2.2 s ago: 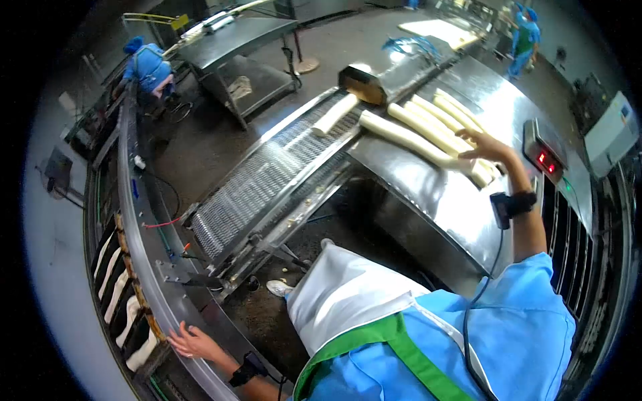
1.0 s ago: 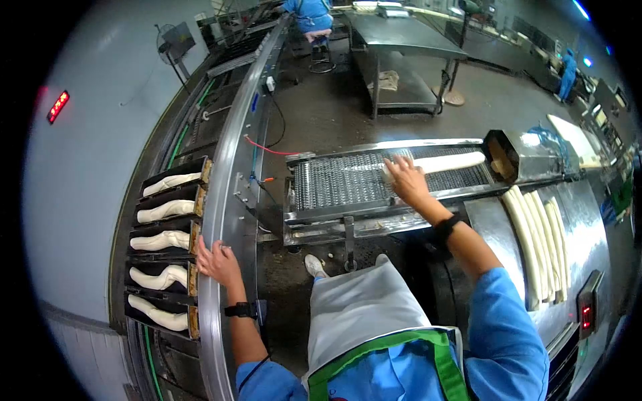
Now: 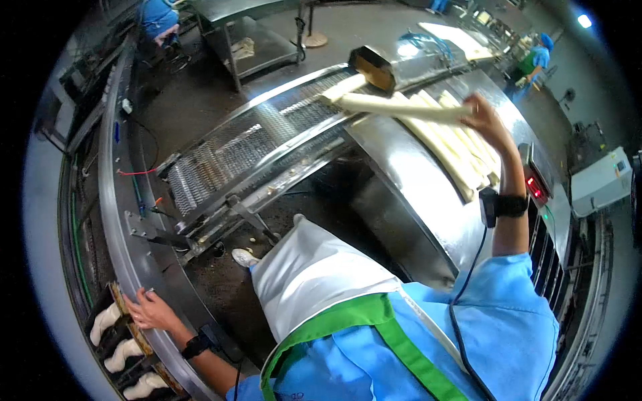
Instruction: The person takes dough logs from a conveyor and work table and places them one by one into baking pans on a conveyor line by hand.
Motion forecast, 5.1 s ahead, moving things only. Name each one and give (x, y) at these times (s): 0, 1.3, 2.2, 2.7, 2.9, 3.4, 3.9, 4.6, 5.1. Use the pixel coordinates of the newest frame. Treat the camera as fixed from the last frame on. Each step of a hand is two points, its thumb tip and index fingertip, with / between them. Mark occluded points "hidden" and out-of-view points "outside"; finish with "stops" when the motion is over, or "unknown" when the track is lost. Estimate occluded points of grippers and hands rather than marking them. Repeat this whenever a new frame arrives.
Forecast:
dough log: (441, 155) (441, 155) (441, 155) (441, 155) (441, 155) (441, 155) (441, 155) (441, 155) (439, 131)
dough log: (411, 108) (437, 138) (431, 142) stops
dough log: (344, 87) (344, 87) (228, 125) (82, 156) hidden (72, 251) outside stops
dough log: hidden hidden (314, 85) (314, 85) (314, 85) (314, 85) (299, 107) (164, 187) (106, 348)
left hand: (144, 295)/(140, 291) (144, 295)/(142, 295) (229, 163)/(218, 144) (168, 127)/(185, 125) (73, 139)/(84, 126) (76, 223)/(79, 223) (251, 149)/(241, 130) (146, 188)/(169, 167) (103, 357)/(100, 347)
right hand: (457, 117)/(461, 104) (424, 138)/(427, 118) (445, 175)/(448, 153) (447, 184)/(451, 158) (444, 179)/(452, 157) (446, 179)/(451, 156) (441, 183)/(445, 157) (444, 182)/(448, 160) (448, 158)/(450, 145)

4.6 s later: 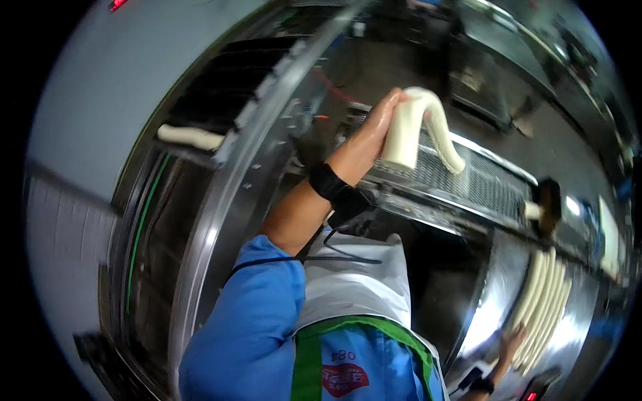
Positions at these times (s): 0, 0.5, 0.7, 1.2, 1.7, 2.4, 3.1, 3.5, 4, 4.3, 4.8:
dough log: (538, 301) (540, 291) (542, 295) (202, 32) (195, 123) stops
dough log: (529, 298) (529, 293) (530, 301) (194, 64) (181, 152) (181, 152) (181, 152) (174, 138) (173, 74) stops
dough log: (191, 136) (191, 136) (191, 136) (132, 221) (140, 215) stops
dough log: (423, 102) (187, 119) (163, 186) (163, 186) (163, 186) (155, 190) (136, 168) (143, 102) stops
dough log: (533, 211) (533, 211) (533, 211) (533, 211) (497, 194) (430, 168) (204, 59) (203, 80) (213, 93) (212, 102) outside
dough log: hidden hidden hidden hidden hidden hidden hidden hidden hidden (501, 72) (485, 72)
left hand: (395, 91)/(411, 102) (178, 115)/(185, 112) (156, 166)/(161, 163) (169, 218)/(158, 210) (171, 225)/(162, 216) (179, 194)/(182, 187) (175, 188)/(170, 186) (180, 123)/(180, 116) (215, 96)/(218, 96) (214, 96)/(213, 99) (324, 40)/(326, 38)
right hand: (502, 332)/(522, 320) (521, 320)/(532, 313) (537, 296)/(547, 285) (214, 50)/(242, 31) (309, 113)/(301, 102) (417, 131)/(413, 118) (241, 37)/(242, 17) (319, 52)/(316, 53) (446, 75)/(445, 82) (449, 67)/(447, 71) (458, 90)/(453, 68)

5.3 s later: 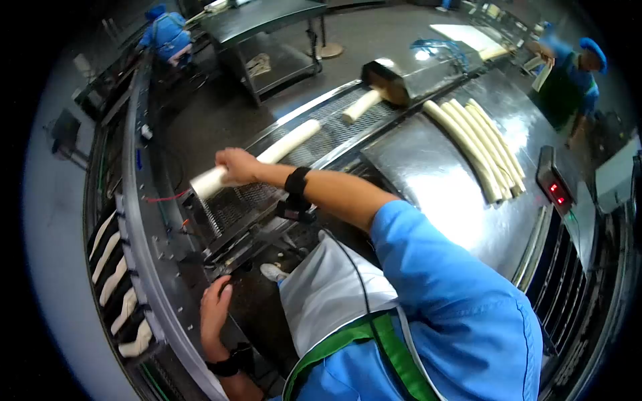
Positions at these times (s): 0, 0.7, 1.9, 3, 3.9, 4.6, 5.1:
dough log: (263, 158) (467, 159) (460, 147) (463, 155) stops
dough log: (361, 105) (361, 105) (305, 130) (457, 157) (449, 164) stops
dough log: hidden hidden (382, 102) (382, 102) (382, 102) (291, 139) (284, 151)
dough log: hidden hidden hidden (491, 111) (489, 111) (490, 90) (454, 139)
left hand: (231, 288)/(230, 278) (276, 248)/(276, 240) (283, 159)/(274, 138) (355, 182)/(352, 168) (273, 192)/(263, 176) (257, 188)/(243, 170) (241, 199)/(230, 189)
right hand: (227, 177)/(222, 166) (480, 205)/(482, 186) (434, 180)/(426, 144) (453, 172)/(442, 157) (507, 140)/(510, 139) (501, 92)/(501, 89) (472, 184)/(470, 176)

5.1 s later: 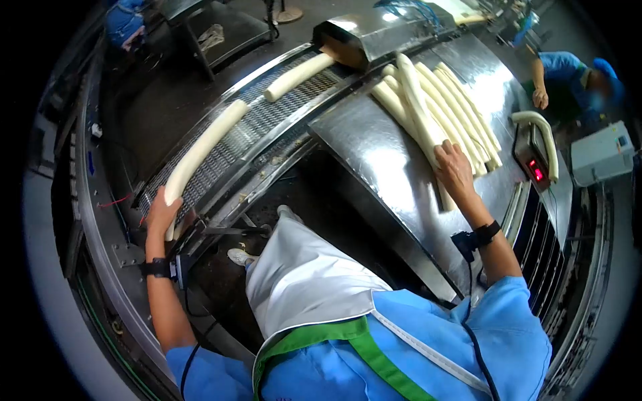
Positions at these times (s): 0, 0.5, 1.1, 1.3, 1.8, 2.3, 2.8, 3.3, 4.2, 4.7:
dough log: (406, 123) (406, 123) (406, 123) (406, 123) (406, 123) (406, 123) (406, 123) (78, 264) (155, 382) (155, 382)
dough log: (199, 152) (178, 181) (136, 234) (86, 284) (97, 342) (143, 379) stops
dough log: (418, 110) (413, 126) (408, 133) (393, 138) (398, 140) (398, 140) (398, 130) (110, 311) outside outside
dough log: (299, 76) (299, 76) (299, 76) (299, 76) (299, 76) (186, 178) (92, 320) outside outside outside
left hand: (180, 201)/(169, 190) (163, 213)/(154, 208) (130, 234)/(138, 220) (93, 265)/(97, 242) (91, 339)/(87, 335) (194, 188)/(181, 173) (84, 265)/(90, 249) (140, 392)/(143, 388) outside outside
right hand: (441, 163)/(439, 154) (394, 112)/(403, 92) (414, 140)/(424, 120) (421, 178)/(422, 147) (432, 194)/(438, 161) (428, 199)/(440, 171) (432, 160)/(441, 139) (88, 207)/(87, 136) (209, 184)/(192, 176) (271, 149)/(258, 128)

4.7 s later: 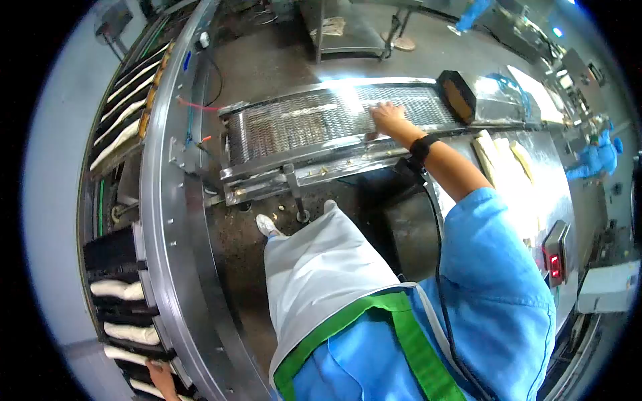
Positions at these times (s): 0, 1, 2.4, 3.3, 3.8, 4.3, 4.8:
dough log: hidden (367, 125) (111, 346) hidden hidden hidden hidden
dough log: (135, 357) (128, 373) outside hidden hidden hidden hidden
dough log: hidden hidden hidden (539, 190) (551, 168) (544, 186) (502, 199)
dough log: hidden hidden (429, 102) (429, 102) (429, 102) (429, 102) (357, 114)
left hand: (162, 364)/(150, 359) (155, 368)/(149, 369) (127, 337)/(124, 336) (134, 248)/(128, 261) (218, 221)/(213, 219) (289, 156)/(287, 126) (271, 146)/(269, 116)
right hand: (377, 131)/(375, 109) (398, 144)/(392, 118) (254, 165)/(253, 165) (521, 157)/(531, 146) (558, 147)/(565, 141) (576, 223)/(578, 218) (504, 246)/(510, 229)

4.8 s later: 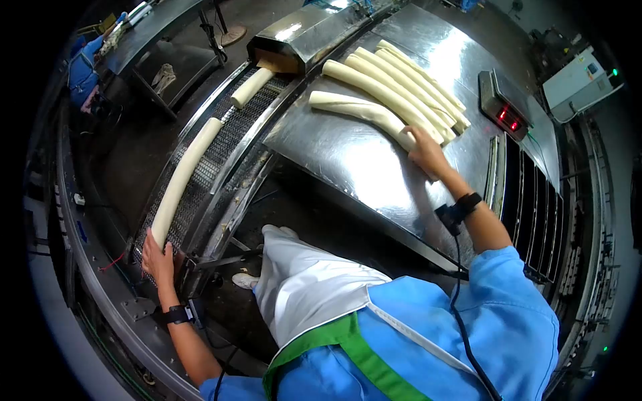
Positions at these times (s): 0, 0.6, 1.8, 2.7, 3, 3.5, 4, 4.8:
dough log: (375, 114) (380, 115) (348, 145) (376, 117) (381, 135) (374, 141) (126, 266) outside
dough log: (184, 178) (165, 214) (106, 322) (133, 391) outside outside outside outside
dough log: (252, 87) (252, 87) (252, 87) (252, 87) (160, 242) (138, 289) outside outside
left hand: (167, 245)/(147, 228) (157, 256)/(143, 239) (119, 303)/(117, 291) (118, 344)/(117, 347) (165, 254)/(148, 244) (140, 282)/(138, 279) outside outside
right hand: (413, 155)/(407, 133) (392, 138)/(393, 121) (305, 129)/(289, 121) (386, 145)/(388, 114) (390, 170)/(393, 131) (376, 164)/(381, 133) (140, 263)/(136, 218) (155, 282)/(140, 284)

